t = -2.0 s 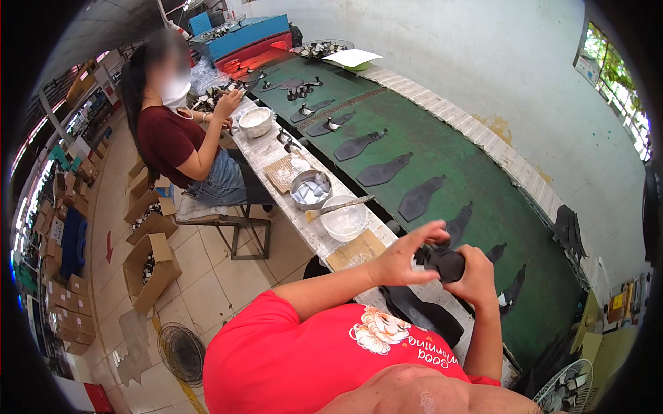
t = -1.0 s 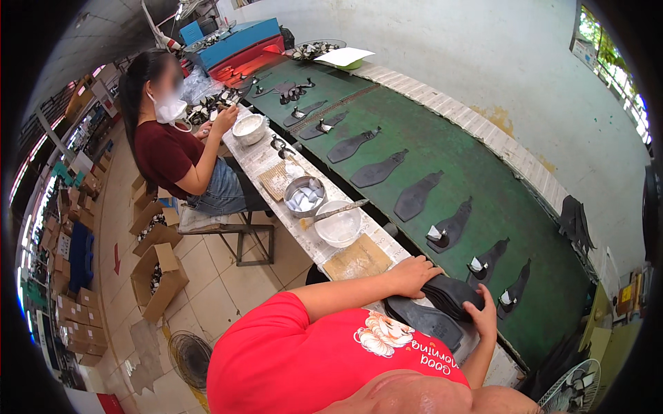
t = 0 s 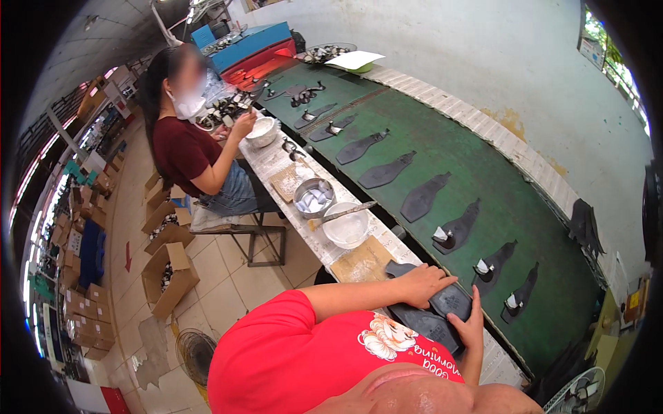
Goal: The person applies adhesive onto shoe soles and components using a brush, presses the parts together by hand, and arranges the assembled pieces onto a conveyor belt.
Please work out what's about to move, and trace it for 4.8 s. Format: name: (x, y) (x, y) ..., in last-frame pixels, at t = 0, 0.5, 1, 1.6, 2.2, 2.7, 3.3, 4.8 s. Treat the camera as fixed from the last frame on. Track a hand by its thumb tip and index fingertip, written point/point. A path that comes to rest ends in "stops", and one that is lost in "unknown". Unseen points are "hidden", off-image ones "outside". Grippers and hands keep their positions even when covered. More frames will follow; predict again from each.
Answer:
stack of black soles: (439, 293) (431, 291) (429, 289) (423, 285) stops
glue brush: (343, 213) (343, 213) (343, 213) (343, 213) (335, 203) (313, 203) (314, 208) (333, 218)
black shoe sole: hidden hidden hidden (433, 290) (433, 290) (433, 290) (435, 289) (429, 271)
left hand: (425, 302)/(456, 277) (424, 325)/(440, 312) (412, 339)/(427, 316) (382, 258)/(386, 245) (324, 218)/(322, 211) (324, 208)/(323, 204) (328, 212)/(330, 209) (344, 220)/(349, 221)
right hand: (449, 318)/(476, 286) (448, 315)/(463, 290) (446, 310)/(460, 287) (480, 291)/(479, 282) (478, 295)/(477, 286) (479, 294)/(480, 284) (439, 308)/(452, 281) (415, 281)/(428, 257)

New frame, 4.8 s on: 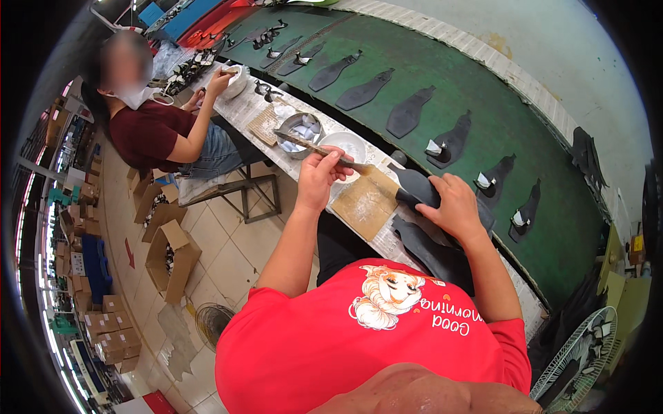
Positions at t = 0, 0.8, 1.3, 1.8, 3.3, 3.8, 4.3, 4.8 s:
glue brush: (321, 151) (322, 143) (323, 143) (323, 144) (383, 180) (382, 180) (367, 172) (374, 164)
black shoe sole: (435, 197) (446, 205) (443, 210) (446, 212) (448, 206) (447, 204) (447, 208) (442, 217)
right hand: (423, 208)/(433, 180) (438, 222)/(451, 196) (437, 226)/(450, 202) (437, 226)/(451, 204) (426, 212)/(435, 186) (427, 211)/(435, 186) (431, 217)/(437, 192) (432, 230)/(431, 204)

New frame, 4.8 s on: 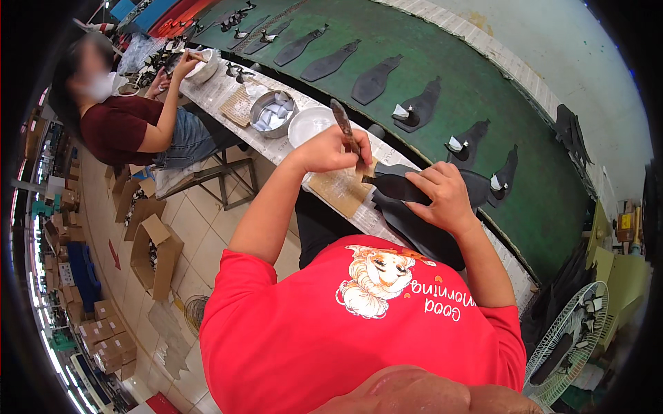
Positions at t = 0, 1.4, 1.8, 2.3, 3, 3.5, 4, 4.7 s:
glue brush: (350, 137) (361, 138) (370, 171) (331, 160) (288, 127) (307, 120) (318, 134) (368, 159)
black shoe sole: (425, 189) (436, 187) (466, 170) (529, 206) (526, 210) stops
black shoe sole: hidden hidden hidden (427, 191) (427, 191) (417, 182) (416, 170) (421, 174)
left hand: (353, 160)/(365, 158) (390, 154)/(392, 146) (383, 178)/(381, 174) (354, 168)/(353, 167) (312, 127)/(313, 127) (323, 125)/(317, 129) (339, 133)/(341, 138) (379, 163)/(379, 162)
right hand: (414, 204)/(412, 177) (414, 199)/(422, 178) (442, 169)/(462, 156) (516, 205)/(540, 214) (486, 184)/(508, 165) (413, 195)/(418, 170) (403, 176)/(410, 152) (404, 175)/(411, 149)

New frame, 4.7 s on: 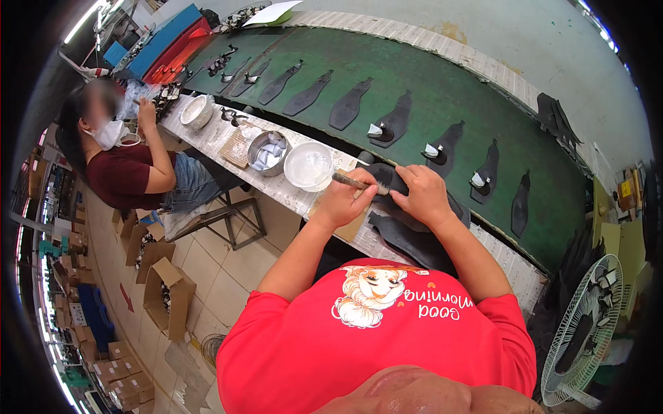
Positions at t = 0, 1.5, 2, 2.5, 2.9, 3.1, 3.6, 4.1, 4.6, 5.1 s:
glue brush: (359, 184) (321, 161) (359, 176) (348, 160) (371, 192) (351, 181) (334, 146) (289, 192) (311, 164) (306, 153)
black shoe sole: (412, 190) (412, 196) (415, 200) (412, 201) (432, 174) (428, 183) (430, 197) (551, 213) (543, 219) (540, 223)
left hand: (370, 187)/(370, 186) (342, 176)/(348, 175) (363, 186)/(370, 185) (366, 164)/(368, 159) (386, 199)/(384, 196) (376, 182)/(377, 179) (356, 141)/(359, 137) (306, 190)/(308, 185) (322, 179)/(323, 169) (299, 160)/(302, 153)
right hand: (395, 194)/(398, 169) (406, 207)/(403, 183) (403, 213)/(398, 189) (402, 214)/(402, 191) (423, 183)/(432, 162) (418, 189)/(428, 168) (419, 201)/(433, 188) (542, 205)/(563, 209) (531, 234)/(549, 237) (532, 192)/(550, 193)

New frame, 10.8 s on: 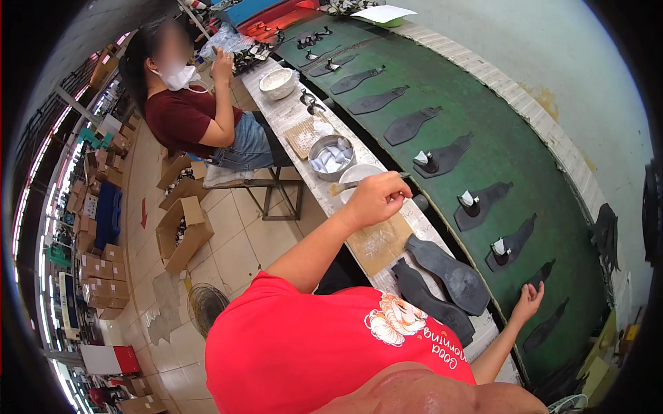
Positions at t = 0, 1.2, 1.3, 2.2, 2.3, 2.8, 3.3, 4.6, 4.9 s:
glue brush: (365, 182) (365, 182) (365, 182) (365, 182) (365, 182) (365, 182) (371, 182) (348, 178) (365, 179)
black shoe sole: (432, 304) (432, 304) (432, 304) (432, 304) (432, 304) (432, 304) (432, 304) (432, 304) (448, 292)
left hand: (399, 196)/(405, 195) (415, 205)/(418, 200) (412, 202)/(416, 199) (416, 206)/(417, 202) (415, 206)/(418, 201) (402, 192)/(406, 190) (356, 186)/(361, 174) (363, 186)/(362, 188) (375, 193)/(370, 193)
right hand: (527, 286)/(540, 281) (510, 291)/(522, 280) (510, 289)/(522, 279) (520, 284)/(526, 279) (520, 284)/(526, 278) (520, 284)/(527, 278) (522, 286)/(528, 280) (418, 310)/(433, 286) (429, 303)/(449, 271)

